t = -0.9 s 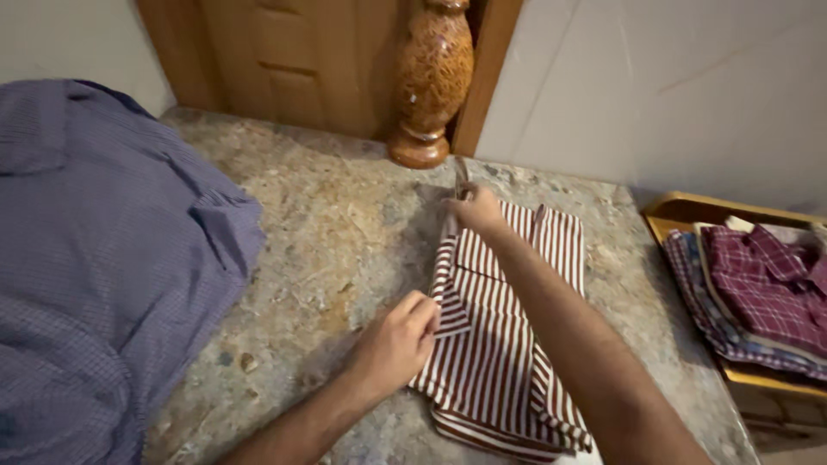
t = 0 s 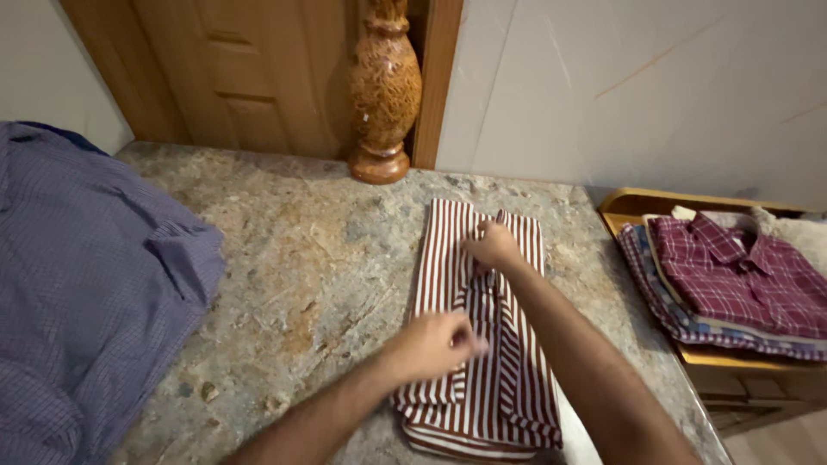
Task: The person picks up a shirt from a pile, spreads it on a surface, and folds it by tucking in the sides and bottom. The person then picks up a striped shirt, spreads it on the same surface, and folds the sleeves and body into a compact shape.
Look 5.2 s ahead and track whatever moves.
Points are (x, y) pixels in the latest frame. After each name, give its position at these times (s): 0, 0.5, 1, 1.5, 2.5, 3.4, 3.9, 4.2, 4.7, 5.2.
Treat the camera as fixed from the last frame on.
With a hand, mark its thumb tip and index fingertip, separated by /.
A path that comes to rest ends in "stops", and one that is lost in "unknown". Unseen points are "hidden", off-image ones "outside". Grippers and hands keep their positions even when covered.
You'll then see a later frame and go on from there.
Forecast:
red and white striped shirt: (481, 323) (478, 319) (468, 279) (469, 274) (469, 272) (464, 261) (459, 258) (455, 265) stops
left hand: (481, 348)/(462, 347) (468, 284)/(465, 253) (457, 246)/(450, 221) (396, 260)/(422, 247) (390, 331)/(424, 328) (420, 215)/(415, 223) (407, 226)/(410, 215) (407, 228)/(403, 219) (443, 278)/(416, 240) (405, 258)/(377, 255)
right hand: (464, 244)/(479, 234) (489, 285)/(497, 253) (473, 246)/(481, 218) (543, 284)/(530, 254) (548, 359)/(517, 340) (517, 239)/(534, 232) (515, 241)/(510, 226) (504, 250)/(506, 235) (479, 280)/(496, 248) (515, 279)/(534, 276)

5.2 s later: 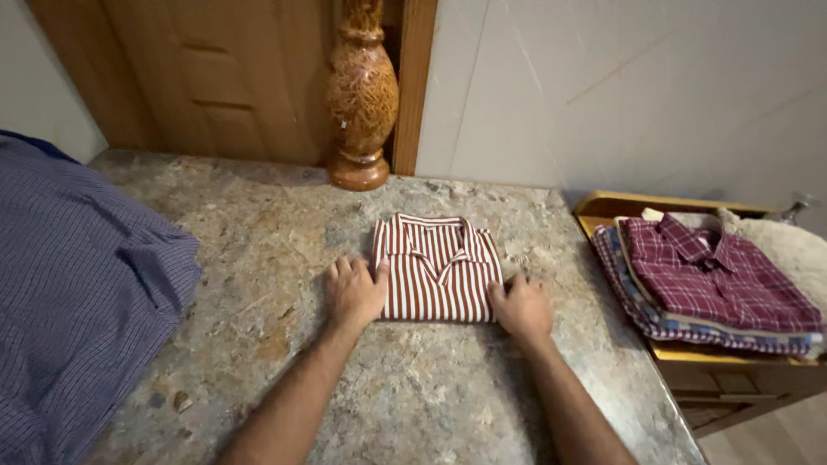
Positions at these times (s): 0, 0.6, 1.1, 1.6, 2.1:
red and white striped shirt: (437, 271) (435, 275) (467, 268) (678, 209) (699, 251)
left hand: (385, 262)/(359, 260) (389, 275)/(371, 256) (426, 275)/(427, 245) (623, 226)/(622, 186) (658, 265)/(654, 234)
right hand: (494, 283)/(514, 279) (492, 287)/(504, 267) (537, 279)/(518, 252) (778, 232)/(743, 191) (792, 298)/(766, 271)

